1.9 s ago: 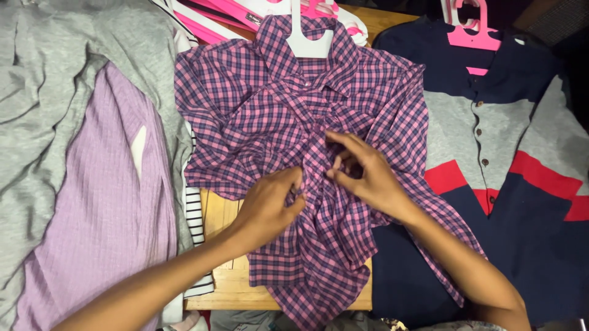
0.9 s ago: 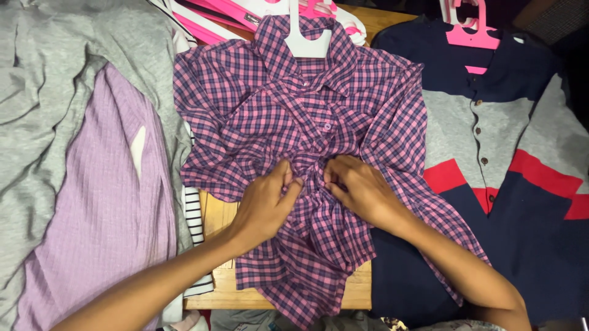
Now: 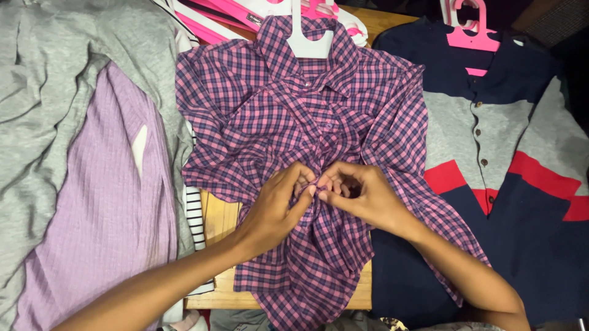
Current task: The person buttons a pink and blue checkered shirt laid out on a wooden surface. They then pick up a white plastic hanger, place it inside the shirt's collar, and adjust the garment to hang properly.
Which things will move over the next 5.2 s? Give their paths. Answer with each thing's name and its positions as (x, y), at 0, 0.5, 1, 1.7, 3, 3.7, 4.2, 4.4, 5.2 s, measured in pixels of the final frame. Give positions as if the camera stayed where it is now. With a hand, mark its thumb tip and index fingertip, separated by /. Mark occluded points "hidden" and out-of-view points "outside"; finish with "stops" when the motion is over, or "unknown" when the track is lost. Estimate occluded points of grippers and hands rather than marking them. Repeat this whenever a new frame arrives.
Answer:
pink and blue checkered shirt: (308, 161) (309, 161) (309, 160) (308, 158) (308, 159) (311, 173) (309, 179) (309, 184) (306, 183)
left hand: (315, 191)/(313, 185) (315, 191)/(316, 185) (315, 188)/(317, 187) (313, 185)/(313, 182) (317, 192)/(319, 181) (271, 310)/(298, 252) (269, 267)/(274, 262) (253, 245)/(258, 244) (267, 309)/(278, 294)
right hand: (322, 195)/(321, 187) (323, 190)/(322, 180) (320, 185)/(317, 180) (320, 189)/(317, 174) (323, 184)/(328, 177) (407, 243)/(403, 201) (451, 246)/(426, 199) (444, 229)/(429, 230) (399, 260)/(380, 236)

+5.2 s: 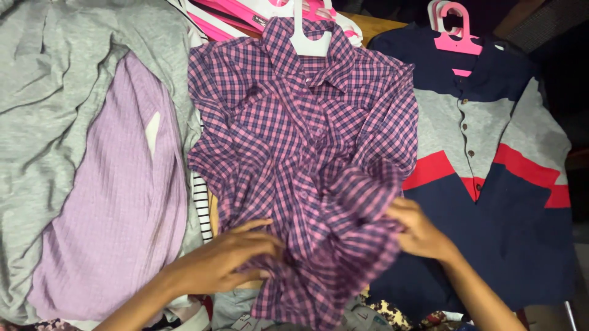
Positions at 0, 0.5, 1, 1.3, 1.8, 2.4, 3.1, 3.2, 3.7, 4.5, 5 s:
pink and blue checkered shirt: (306, 167) (305, 170) (303, 171) (303, 171) (310, 204) (320, 167) (308, 160) (309, 160) (367, 158) (473, 166) (466, 106)
white plastic hanger: (310, 43) (310, 43) (310, 43) (309, 44) (304, 78) (307, 86) (311, 97) (318, 100) (376, 106) (509, 99) (510, 28)
left hand: (269, 281)/(280, 267) (244, 322)/(265, 229) (241, 285)/(275, 243) (219, 263)/(257, 217) (273, 291)/(271, 306) (211, 177)/(238, 142) (226, 145)/(245, 111) (228, 142)/(247, 112) (236, 170)/(273, 133) (387, 135)/(425, 99) (424, 49)/(430, 34)
right hand: (393, 239)/(375, 221) (388, 308)/(375, 227) (320, 313)/(328, 245) (343, 271)/(332, 229) outside/(386, 315) (407, 154)/(407, 127) (379, 125)/(383, 96) (399, 126)/(390, 100) (492, 137)/(492, 108) outside outside

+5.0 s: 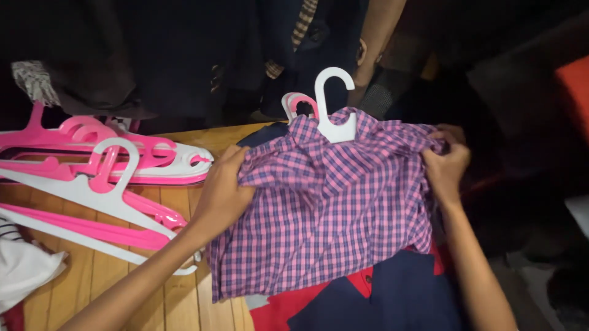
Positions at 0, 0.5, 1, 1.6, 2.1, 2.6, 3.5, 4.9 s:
pink and blue checkered shirt: (327, 207) (313, 176) (315, 176) (377, 244) (373, 292) (371, 296) (359, 283) (352, 274)
white plastic hanger: (336, 130) (308, 113) (310, 111) (316, 128) stops
left hand: (255, 178)/(258, 161) (252, 150)/(246, 130) (262, 145)/(261, 124) outside/(382, 281) outside outside outside outside
right hand: (428, 147)/(431, 135) (372, 130)/(379, 124) (380, 129)/(382, 121) (496, 192)/(480, 184) outside outside outside outside

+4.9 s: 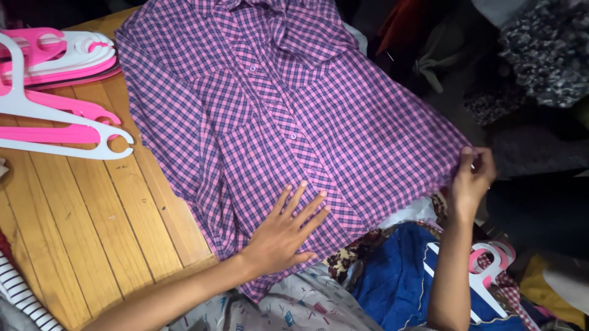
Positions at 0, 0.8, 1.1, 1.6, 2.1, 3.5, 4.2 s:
pink and blue checkered shirt: (287, 129) (276, 124) (272, 118) (256, 105) (253, 104) (280, 117) (277, 117)
left hand: (319, 259)/(332, 207) (239, 207)/(220, 166) (236, 212)/(221, 166) (257, 220)/(255, 174) (274, 238)/(292, 196) (298, 214)/(307, 190) (280, 190)/(286, 178)
right hand: (470, 149)/(467, 156) (298, 87)/(296, 67) (267, 32)/(261, 15) outside (355, 108)/(364, 99) (372, 180)/(355, 174) (339, 122)/(344, 123)

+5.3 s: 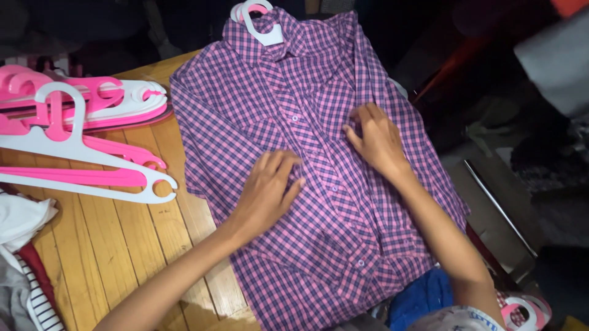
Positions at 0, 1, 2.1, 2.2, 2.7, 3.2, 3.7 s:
pink and blue checkered shirt: (320, 165) (316, 150) (313, 151) (313, 151) (314, 150) (313, 146) (315, 154)
left hand: (300, 184)/(301, 167) (290, 48)/(283, 38) (266, 85)/(256, 58) (262, 76)/(266, 49) (256, 51)/(262, 45) (267, 53)/(262, 42) (264, 126)/(251, 99)
right hand: (346, 130)/(353, 119) (317, 74)/(327, 54) (290, 85)/(283, 69) (287, 85)/(280, 65) (284, 66)/(273, 49) (299, 59)/(282, 39) (290, 68)/(283, 56)

